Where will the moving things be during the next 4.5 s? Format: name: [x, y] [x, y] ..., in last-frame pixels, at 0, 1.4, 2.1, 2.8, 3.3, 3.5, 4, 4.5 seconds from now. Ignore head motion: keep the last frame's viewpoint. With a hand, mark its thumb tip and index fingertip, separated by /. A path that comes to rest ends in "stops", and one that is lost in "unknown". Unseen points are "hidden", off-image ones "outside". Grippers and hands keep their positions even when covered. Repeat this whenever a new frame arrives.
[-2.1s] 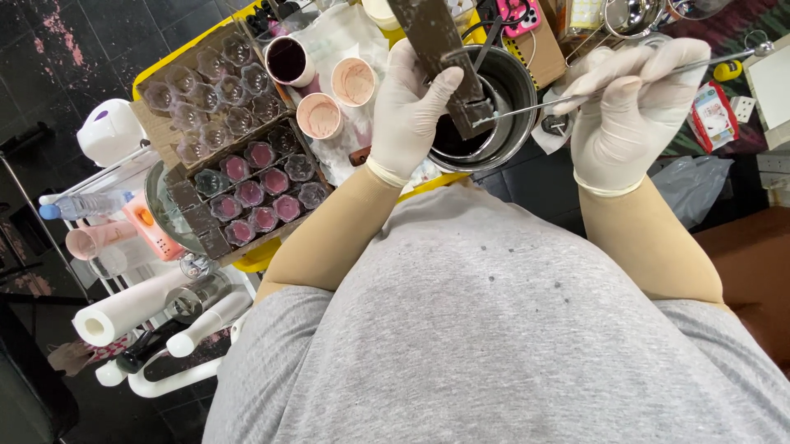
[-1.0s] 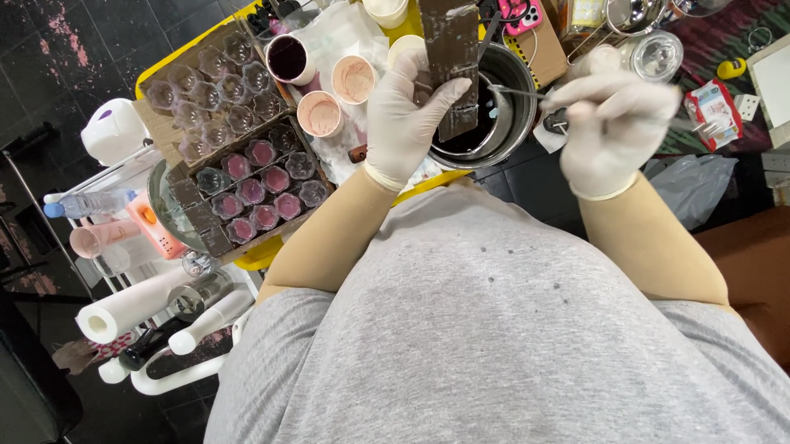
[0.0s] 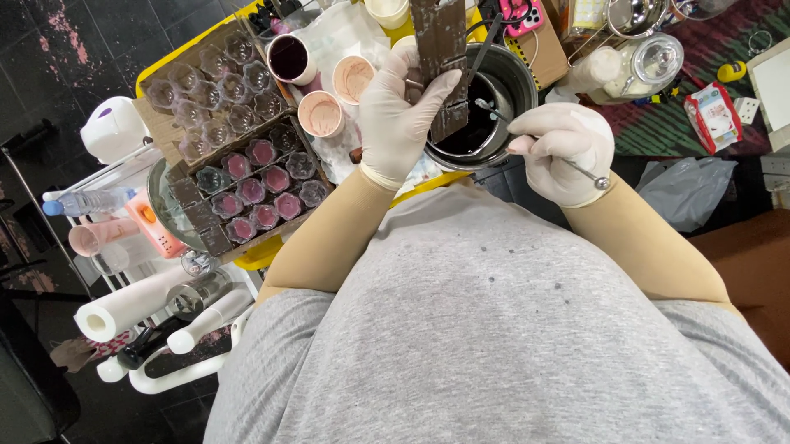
brown slotted cardboard strip: [442, 43] [437, 50] [438, 52] [441, 47] [436, 47] [433, 42] [419, 53] [424, 62]
long metal stirring spoon: [538, 142] [586, 87] [576, 84] [548, 140] [543, 144] [530, 145] [618, 85] [593, 76]
left hand: [455, 77]/[445, 49] [435, 67]/[434, 39] [436, 69]/[434, 41] [442, 69]/[441, 44] [436, 68]/[431, 38] [435, 65]/[430, 35] [414, 56]/[419, 11] [399, 42]/[447, 16]
right hand: [505, 137]/[539, 141] [581, 84]/[601, 80] [576, 78]/[597, 77] [512, 150]/[545, 141] [510, 146]/[544, 149] [498, 148]/[531, 148] [635, 80]/[646, 77] [624, 65]/[628, 64]

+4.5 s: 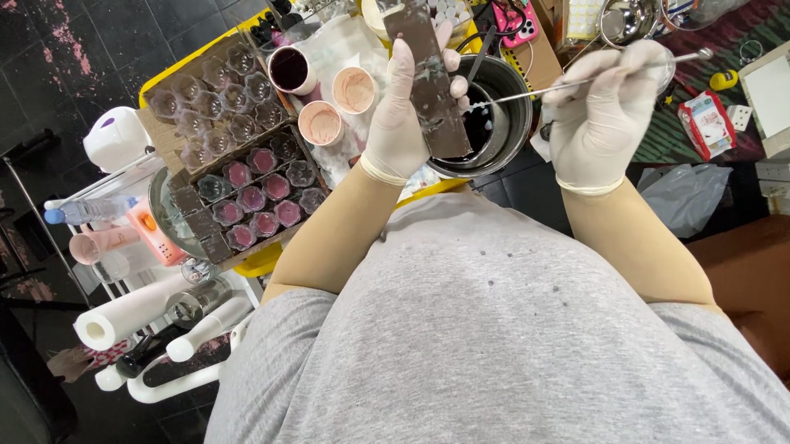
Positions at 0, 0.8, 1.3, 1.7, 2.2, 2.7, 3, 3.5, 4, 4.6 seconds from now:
brown slotted cardboard strip: [422, 68] [447, 74] [445, 75] [443, 77] [443, 77] [446, 76] [449, 74] [452, 78] [452, 76] [447, 72]
long metal stirring spoon: [588, 81] [577, 43] [569, 75] [565, 74] [560, 77] [558, 75] [557, 69] [556, 74] [555, 75] [577, 76]
left hand: [397, 48]/[444, 23] [419, 73]/[469, 55] [421, 69]/[459, 48] [422, 73]/[461, 56] [423, 75]/[461, 57] [426, 78]/[460, 59] [430, 78]/[463, 59] [433, 82]/[464, 61] stops
right hand: [617, 70]/[621, 70] [604, 33]/[611, 36] [575, 57]/[586, 61] [578, 53]/[588, 61] [573, 59]/[580, 66] [569, 55]/[576, 60] [574, 49]/[578, 53] [567, 60]/[575, 62] [564, 59]/[573, 63] [601, 60]/[605, 66]

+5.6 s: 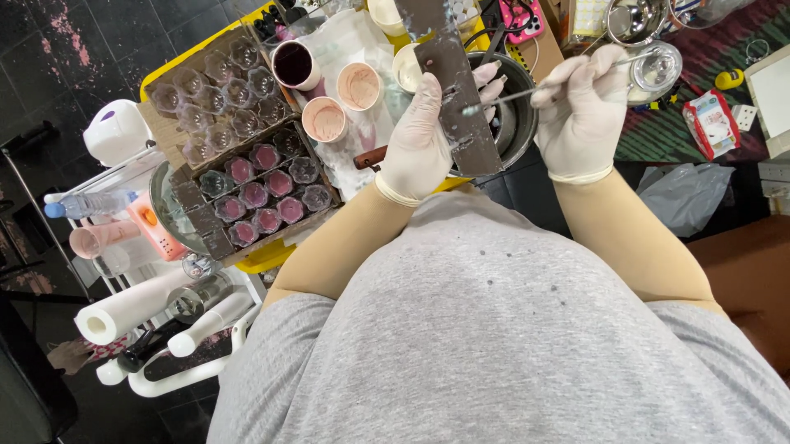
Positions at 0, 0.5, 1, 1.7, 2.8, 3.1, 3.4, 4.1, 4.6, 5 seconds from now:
brown slotted cardboard strip: [454, 76] [451, 76] [455, 79] [460, 82] [461, 81] [461, 79] [460, 77] [456, 69] [440, 76] [403, 73]
long metal stirring spoon: [565, 81] [552, 82] [547, 89] [546, 90] [551, 92] [554, 85] [553, 85] [571, 85] [596, 72] [580, 84]
left hand: [424, 77]/[471, 59] [422, 75]/[468, 57] [426, 77]/[475, 67] [433, 80]/[480, 72] [434, 79]/[480, 71] [434, 80]/[477, 71] [439, 77]/[471, 66] [446, 69]/[460, 40] [420, 65]/[444, 46] [374, 68]/[406, 49]
right hand: [586, 63]/[589, 74] [577, 62]/[581, 72] [564, 67]/[571, 74] [558, 72]/[567, 79] [564, 71]/[571, 80] [575, 62]/[581, 71] [572, 64]/[579, 71] [575, 76]/[594, 77] [626, 55]/[625, 63] [594, 66]/[602, 71]

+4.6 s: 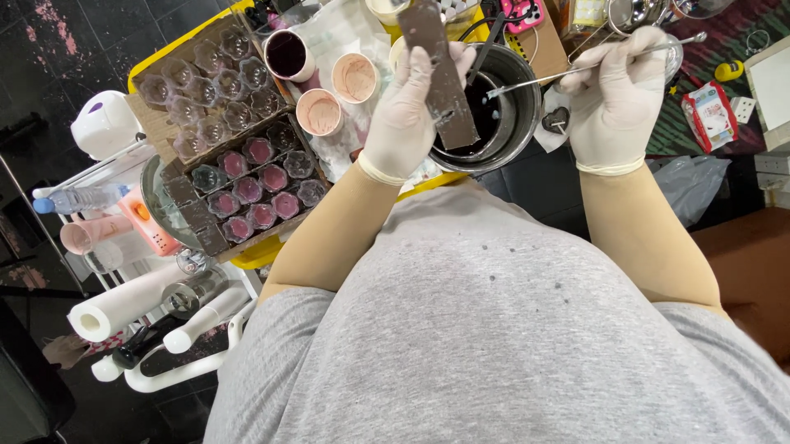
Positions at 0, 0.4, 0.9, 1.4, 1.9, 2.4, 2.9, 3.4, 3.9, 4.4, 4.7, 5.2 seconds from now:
brown slotted cardboard strip: [437, 69] [398, 67] [397, 69] [400, 72] stops
long metal stirring spoon: [595, 65] [579, 77] [596, 61] [585, 62] [588, 62] [578, 73] [595, 62] [575, 74] [600, 61] [593, 64] [591, 63] [578, 70]
left hand: [416, 58]/[440, 39] [369, 62]/[402, 42] [371, 66]/[403, 44] [374, 67]/[408, 47] stops
right hand: [626, 48]/[625, 56] [593, 59]/[602, 64] [601, 47]/[616, 53] [599, 43]/[612, 49] [600, 44]/[613, 47] [576, 54]/[593, 56] [595, 43]/[610, 46] [578, 56]/[594, 58] [610, 44]/[623, 47] [604, 54]/[613, 51] [606, 48]/[616, 48] [580, 55]/[596, 52]

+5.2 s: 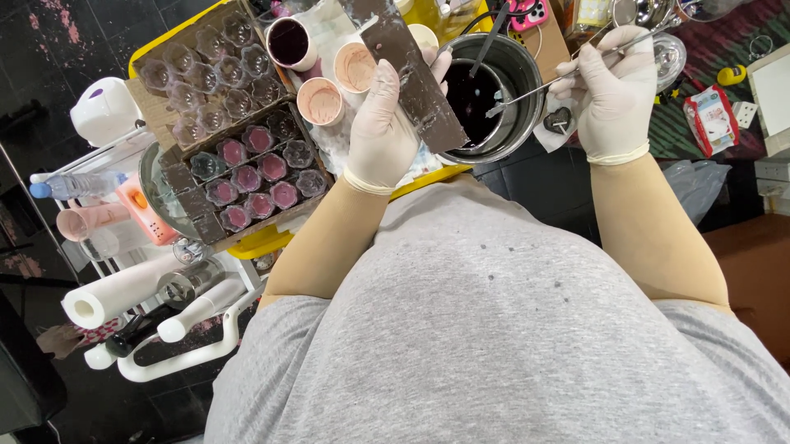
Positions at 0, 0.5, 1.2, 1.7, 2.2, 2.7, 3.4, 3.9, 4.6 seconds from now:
brown slotted cardboard strip: [406, 69] [405, 70] [398, 71] [412, 74] [441, 115] [436, 123] [418, 146] [420, 146] [437, 150]
long metal stirring spoon: [585, 68] [609, 56] [596, 62] [600, 38] [569, 89] [548, 125] [529, 144] [523, 151] [532, 156]
left hand: [382, 64]/[414, 41] [380, 65]/[413, 42] [374, 68]/[409, 45] [388, 67]/[419, 44] [435, 133]/[460, 73] [433, 122]/[455, 93] [421, 136]/[441, 105] [420, 139]/[440, 111] [443, 139]/[466, 121]
right hand: [588, 53]/[605, 50] [618, 34]/[629, 40] [610, 49]/[627, 51] [638, 26]/[645, 28] [593, 83]/[611, 88] [562, 128]/[584, 133] [536, 157]/[548, 176] [530, 165]/[544, 180] [535, 159]/[551, 173]

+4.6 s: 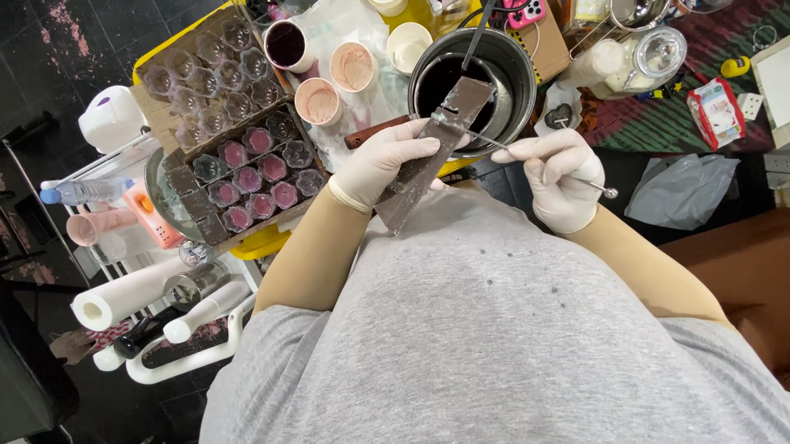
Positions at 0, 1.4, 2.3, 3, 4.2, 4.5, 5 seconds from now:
brown slotted cardboard strip: [430, 153] [442, 141] [432, 164] [434, 164] [430, 167] [430, 167] [413, 123]
long metal stirring spoon: [525, 155] [575, 121] [558, 100] [554, 104] [560, 101] [553, 108] [594, 89]
left hand: [434, 141]/[458, 123] [439, 146]/[470, 96] [439, 155]/[463, 115] [440, 155]/[475, 115] [436, 159]/[471, 115] [436, 161]/[469, 118] [403, 113]/[422, 84]
right hand: [528, 159]/[545, 173] [596, 125]/[611, 138] [572, 94]/[595, 95] [573, 97]/[592, 105] [580, 98]/[597, 106] [574, 104]/[596, 107] [631, 87]/[641, 100]

